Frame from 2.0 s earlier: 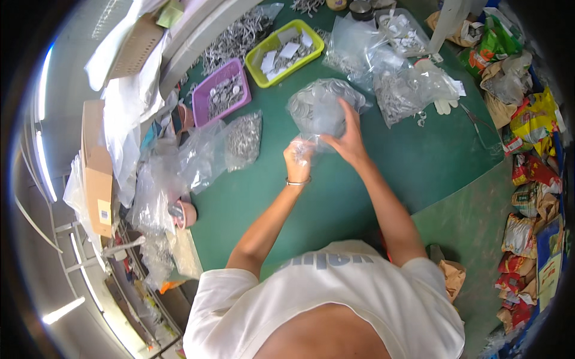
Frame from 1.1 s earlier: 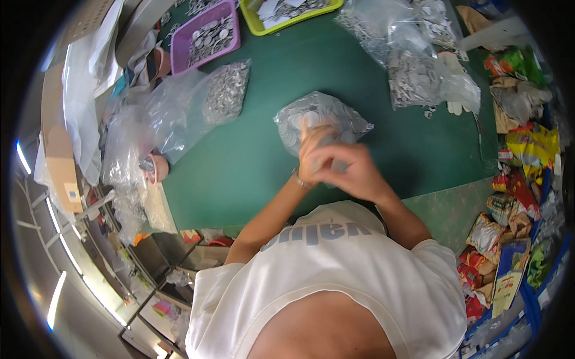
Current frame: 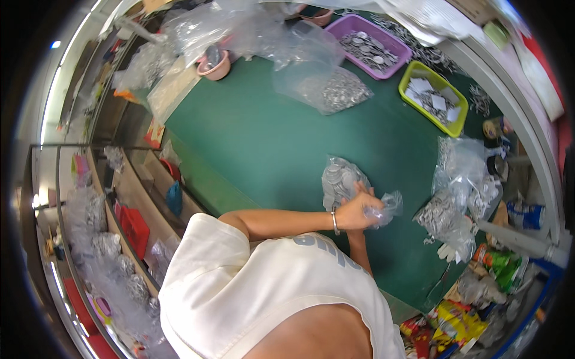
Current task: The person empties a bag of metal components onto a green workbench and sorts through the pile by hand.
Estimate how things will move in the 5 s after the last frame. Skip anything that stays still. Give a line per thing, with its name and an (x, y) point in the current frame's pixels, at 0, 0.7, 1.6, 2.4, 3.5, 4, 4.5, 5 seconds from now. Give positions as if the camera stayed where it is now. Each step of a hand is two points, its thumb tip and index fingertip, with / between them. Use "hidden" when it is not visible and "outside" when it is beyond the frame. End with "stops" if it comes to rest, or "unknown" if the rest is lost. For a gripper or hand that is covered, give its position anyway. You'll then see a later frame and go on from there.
clear plastic bag of round metal discs: (347, 186) (350, 192) (356, 198) (321, 197) (145, 193) (121, 146) (104, 125) (98, 119)
large clear bag of small shiny metal parts: (334, 90) (332, 83) (233, 128) (232, 135) (232, 135) hidden hidden hidden
left hand: (376, 221)/(376, 217) (337, 64)/(310, 53) (207, 120)/(206, 119) (254, 202)/(257, 196) (155, 201)/(160, 193) (129, 162)/(132, 156) (109, 137)/(112, 131) (101, 129)/(103, 125)
right hand: (348, 204)/(357, 199) (373, 186)/(366, 195) (376, 191)/(372, 197) (348, 190)/(346, 208) (119, 180)/(129, 182) (104, 134)/(111, 134) (93, 116)/(98, 115) (91, 110)/(94, 110)

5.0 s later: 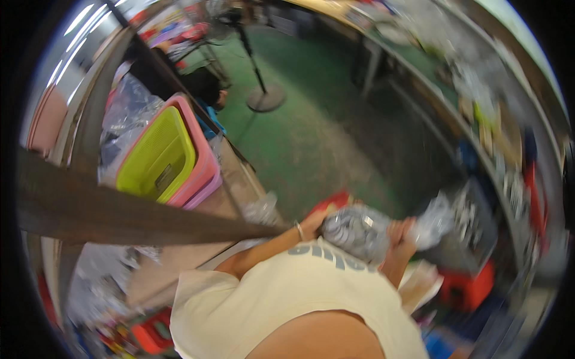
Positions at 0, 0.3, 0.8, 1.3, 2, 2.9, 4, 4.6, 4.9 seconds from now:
clear plastic bag of round metal discs: (361, 232) (383, 158) (321, 86) (241, 52) (131, 82) (116, 190) hidden hidden hidden
left hand: (337, 209)/(348, 215) (351, 164)/(360, 163) (297, 107)/(303, 105) (232, 81)/(235, 76) (202, 113)/(198, 118) (191, 134)/(188, 144) (263, 69)/(264, 81) (329, 217)/(313, 227) (310, 283)/(300, 302)
right hand: (412, 221)/(403, 237) (410, 126)/(414, 144) (316, 53)/(326, 56) (224, 25)/(235, 28) (108, 85)/(117, 81) (85, 214)/(88, 222) (283, 120)/(290, 124) (335, 224)/(338, 229) (307, 303)/(319, 302)

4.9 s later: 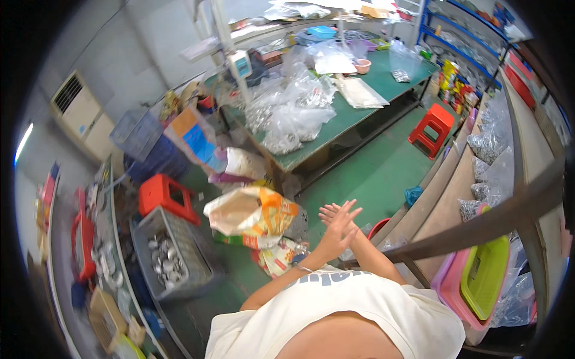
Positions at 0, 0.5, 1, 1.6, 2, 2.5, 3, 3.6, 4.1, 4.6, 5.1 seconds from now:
large clear bag of small shiny metal parts: (402, 67) (402, 67) (402, 67) (402, 67) (401, 75) (405, 79) (409, 67) (408, 102) (365, 159) (335, 291) outside
flat stack of yellowish empty plastic bags: (360, 92) (360, 92) (363, 94) (345, 112) (360, 90) (358, 95) stops
left hand: (351, 227)/(357, 210) (368, 169)/(372, 172) (366, 111)/(356, 113) (336, 116)/(327, 115) (362, 92)/(356, 86) (403, 79)/(394, 73) (400, 92)/(396, 89) (409, 133)/(398, 127) (375, 198)/(360, 195) (347, 303)/(327, 302) outside
right hand: (337, 204)/(326, 205) (369, 160)/(368, 163) (407, 144)/(406, 146) (406, 104)/(413, 103) (399, 77)/(403, 75) (396, 84)/(394, 83) (409, 61)/(411, 65) (391, 88)/(395, 93) (331, 148)/(339, 150) (305, 302)/(310, 298) outside

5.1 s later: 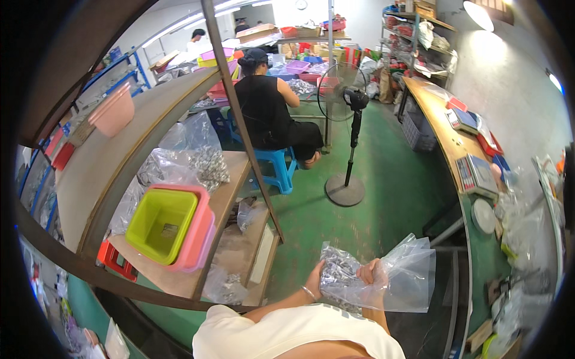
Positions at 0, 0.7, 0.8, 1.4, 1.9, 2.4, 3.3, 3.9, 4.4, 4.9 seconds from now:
large clear bag of small shiny metal parts: (355, 276) (332, 159) (322, 146) (250, 101) (182, 144) hidden hidden hidden hidden hidden
left hand: (326, 259)/(340, 260) (306, 178)/(317, 175) (297, 169)/(307, 165) (259, 156)/(259, 159) (252, 160)/(249, 166) (273, 178)/(268, 186) (228, 326)/(225, 330) (169, 275)/(174, 274) (132, 290)/(134, 284) (104, 286)/(108, 283)
right hand: (382, 261)/(371, 267) (334, 134)/(333, 143) (324, 122)/(322, 131) (237, 102)/(242, 103) (158, 134)/(161, 137) (167, 144)/(168, 150) (229, 277)/(235, 280) (194, 283)/(198, 289) (155, 291)/(157, 296) (129, 270)/(130, 268)

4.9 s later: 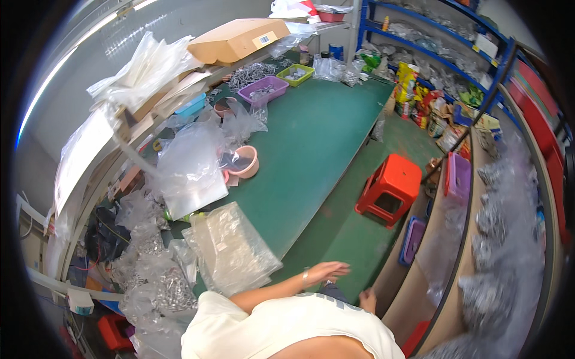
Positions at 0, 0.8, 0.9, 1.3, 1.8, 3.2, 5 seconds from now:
clear plastic bag for gray metal components: (352, 74) (352, 74) (352, 74) (352, 74) (352, 74) (352, 74) (346, 104)
pile of gray metal components: (350, 78) (350, 78) (350, 78) (350, 78) (350, 78) (350, 78) (349, 107)
left hand: (339, 268)/(346, 270) (331, 189)/(329, 189) (332, 173)/(330, 174) (333, 176)/(330, 179) (329, 181)/(327, 185) (394, 183)/(391, 186) (360, 106)/(355, 106)
right hand: (365, 292)/(369, 290) (408, 209)/(407, 210) (412, 190)/(411, 191) (411, 147)/(410, 148) (400, 129)/(404, 129) (380, 102)/(379, 102) (348, 78)/(345, 79)

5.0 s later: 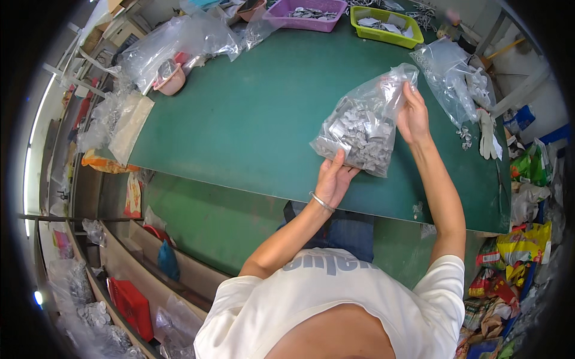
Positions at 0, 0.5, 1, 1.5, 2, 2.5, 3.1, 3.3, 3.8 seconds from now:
clear plastic bag for gray metal components: (364, 126) (362, 131) (360, 128) (367, 106) (360, 96) (357, 96) (350, 85) (343, 82) (322, 77)
pile of gray metal components: (359, 136) (357, 139) (358, 136) (367, 112) (358, 105) (355, 104) (349, 98) (347, 98) (342, 103)
left hand: (339, 151)/(353, 144) (342, 146)/(349, 146) (333, 138)/(331, 165) (342, 69)/(344, 100) (329, 58)/(324, 80) (325, 57)/(320, 78) (313, 30)/(310, 53) (302, 24)/(298, 46) (276, 9)/(275, 25)
right hand: (407, 84)/(394, 78) (394, 101)/(395, 98) (366, 180)/(377, 183) (402, 118)/(407, 133) (397, 90)/(406, 106) (395, 83)/(403, 100) (390, 58)/(396, 75) (370, 46)/(379, 65) (315, 29)/(314, 44)

